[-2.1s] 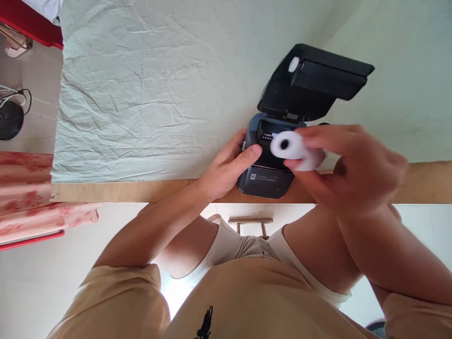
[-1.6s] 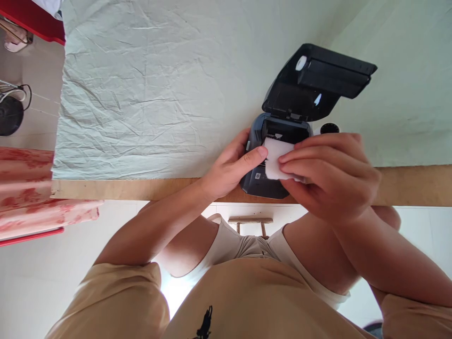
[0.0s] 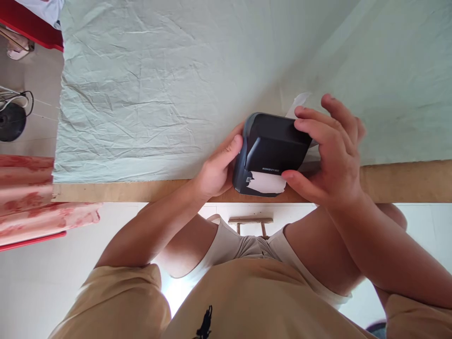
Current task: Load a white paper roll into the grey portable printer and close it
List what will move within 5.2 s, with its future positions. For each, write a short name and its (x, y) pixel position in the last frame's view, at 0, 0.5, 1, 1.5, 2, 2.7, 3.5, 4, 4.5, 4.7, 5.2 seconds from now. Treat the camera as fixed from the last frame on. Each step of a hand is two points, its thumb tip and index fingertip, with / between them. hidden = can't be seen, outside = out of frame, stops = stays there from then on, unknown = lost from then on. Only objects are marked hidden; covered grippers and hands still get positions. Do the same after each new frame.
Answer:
thick white paper roll with narrow core: (267, 182) (261, 180) (272, 154) (275, 155) (311, 137) (364, 110) stops
thin white paper roll with wide black core: (298, 104) (298, 104) (298, 104) (298, 104) (298, 104) (319, 133) (315, 139) (315, 140) (316, 141) (282, 146) (266, 156)
left hand: (247, 145)/(268, 140) (235, 129)/(258, 138) (261, 150)/(266, 135) (260, 152)/(267, 141) (264, 140)/(263, 141) (260, 130)/(265, 139) (265, 139)/(264, 134) (265, 137)/(264, 136) (266, 138)/(266, 140) (262, 136)/(265, 136) (271, 158)/(265, 139)
right hand: (269, 164)/(284, 126) (269, 162)/(292, 122) (318, 136)/(319, 122) (279, 155)/(276, 157) unknown

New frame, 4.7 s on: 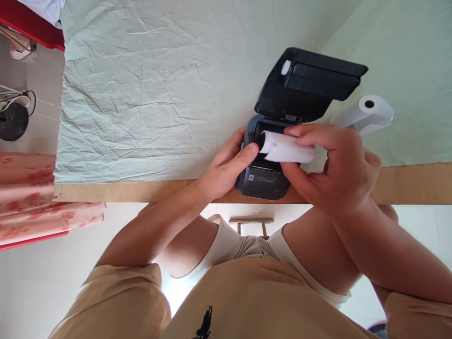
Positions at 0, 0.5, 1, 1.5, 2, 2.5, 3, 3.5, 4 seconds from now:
thin white paper roll with wide black core: (285, 148) (269, 158) (275, 165) (275, 187) (267, 185) (266, 178) (272, 173) (274, 159) (317, 148)
left hand: (264, 137)/(267, 137) (273, 160)/(267, 139) (276, 187)/(256, 111) (268, 186)/(258, 115) (254, 148)/(268, 133) (259, 125)/(260, 132) (269, 144)/(267, 141) (271, 142)/(268, 143) (269, 138)/(267, 140)
right hand: (286, 152)/(283, 147) (271, 173)/(268, 176) (301, 146)/(347, 63) (278, 165)/(288, 119) (275, 165)/(284, 121) (280, 169)/(289, 116) (299, 159)/(304, 135) (299, 140)/(287, 149) (303, 162)/(305, 133)

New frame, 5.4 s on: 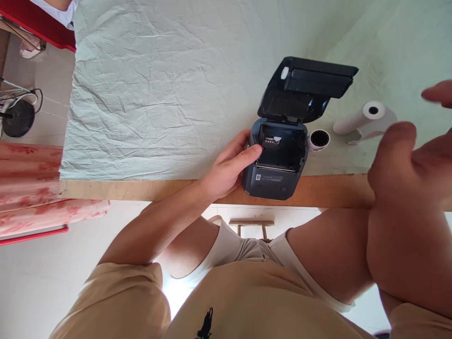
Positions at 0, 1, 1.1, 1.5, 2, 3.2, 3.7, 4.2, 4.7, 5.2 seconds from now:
thick white paper roll with narrow core: (364, 118) (325, 149) (322, 152) (285, 146) (277, 146) (280, 183) (273, 183) stops
left hand: (270, 139)/(269, 141) (270, 137)/(269, 141) (270, 134)/(269, 142) (274, 138)/(271, 140) (275, 138)/(270, 144) (280, 184)/(261, 113) (274, 165)/(269, 137) (264, 157)/(270, 133) (263, 128)/(262, 144) (265, 129)/(264, 149)

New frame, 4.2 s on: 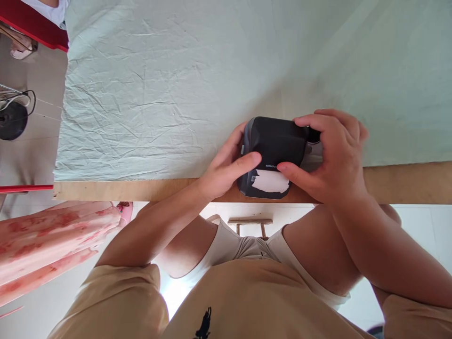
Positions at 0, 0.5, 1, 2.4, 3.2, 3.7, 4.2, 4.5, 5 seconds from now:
thick white paper roll with narrow core: (270, 181) (266, 176) (268, 178) hidden (351, 113) (358, 110) stops
thin white paper roll with wide black core: (314, 137) (314, 137) (314, 137) (314, 137) (314, 137) (313, 139) (313, 146) (317, 144) (317, 142)
left hand: (260, 154)/(266, 130) (258, 124)/(259, 141) (260, 125)/(260, 146) (268, 136)/(261, 148) (264, 138)/(260, 149) (266, 134)/(260, 147) (264, 134)/(261, 147) (267, 136)/(260, 149) (269, 134)/(264, 144)
right hand: (276, 156)/(285, 124) (280, 160)/(288, 124) (286, 161)/(304, 126) unknown

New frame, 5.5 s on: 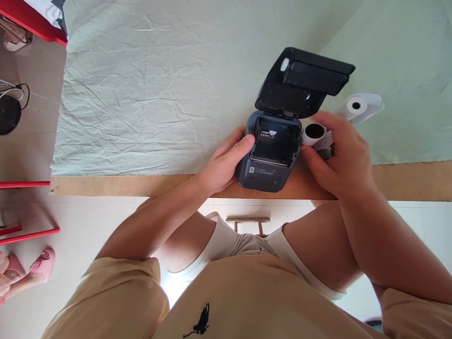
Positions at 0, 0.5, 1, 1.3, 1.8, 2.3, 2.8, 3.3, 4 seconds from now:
thin white paper roll with wide black core: (315, 135) (276, 137) (275, 146) (270, 153) (273, 157) (272, 173) (265, 175) (267, 174) (264, 171)
left hand: (261, 130)/(264, 140) (264, 128)/(261, 140) (264, 128)/(260, 143) (276, 160)/(262, 141) (271, 182)/(264, 123) (269, 189)/(266, 120) (262, 153)/(265, 137) (253, 127)/(268, 128) (246, 117)/(265, 141)
right hand: (302, 145)/(302, 119) (281, 139)/(274, 136) (274, 144)/(267, 154) (268, 169)/(260, 168) (298, 145)/(351, 60) (283, 163)/(278, 130) (273, 165)/(276, 119) (273, 162)/(285, 107) (272, 167)/(288, 115)

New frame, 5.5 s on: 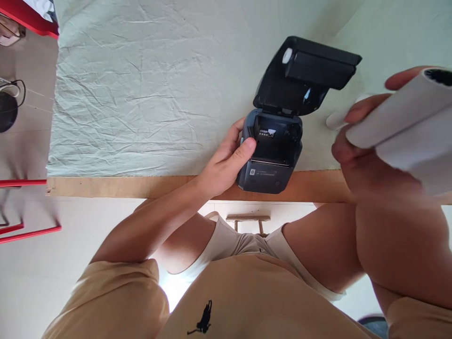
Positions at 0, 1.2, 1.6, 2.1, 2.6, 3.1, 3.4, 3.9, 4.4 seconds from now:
thick white paper roll with narrow core: (343, 114) (355, 111) (343, 118) (313, 127) (279, 137) (270, 150) (275, 157) (273, 174) (267, 180)
thin white paper roll with wide black core: (399, 111) (317, 137) stops
left hand: (255, 133)/(264, 123) (249, 138)/(262, 122) (251, 136)/(263, 122) (254, 137)/(264, 124) (254, 142)/(265, 124) (263, 174)/(263, 123) (267, 185)/(253, 107) (262, 183)/(255, 108) (254, 153)/(265, 133)
right hand: (413, 154)/(359, 104) (320, 124)/(344, 97) (326, 131)/(329, 109) unknown

